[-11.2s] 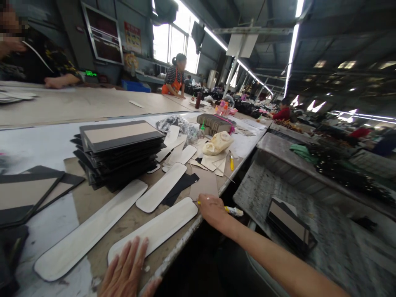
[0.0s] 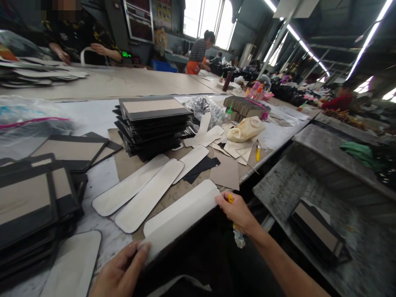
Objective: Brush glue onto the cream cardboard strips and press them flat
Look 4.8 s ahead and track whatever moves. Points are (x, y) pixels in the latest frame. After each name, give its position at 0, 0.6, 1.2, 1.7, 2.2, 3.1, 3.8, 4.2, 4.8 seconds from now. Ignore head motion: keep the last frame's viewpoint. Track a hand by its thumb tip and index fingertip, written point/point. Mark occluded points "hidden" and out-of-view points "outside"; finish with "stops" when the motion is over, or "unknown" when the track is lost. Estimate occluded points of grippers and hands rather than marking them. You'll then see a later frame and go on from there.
yellow-handled glue brush: (236, 223) (219, 192) (218, 193) (219, 192) (219, 191) (219, 191) (220, 191) (221, 190) (217, 191)
cream cardboard strip: (181, 221) (183, 213) stops
left hand: (151, 243)/(148, 247) (154, 228)/(151, 238) (153, 231)/(151, 240) (153, 233)/(150, 241) unknown
right hand: (216, 196)/(222, 205) (212, 189)/(215, 193) (211, 190)/(215, 194) (213, 190)/(215, 193) (213, 189)/(215, 193) (213, 189)/(215, 193) (214, 189)/(215, 193) (215, 188)/(215, 192) (214, 189)/(214, 190)

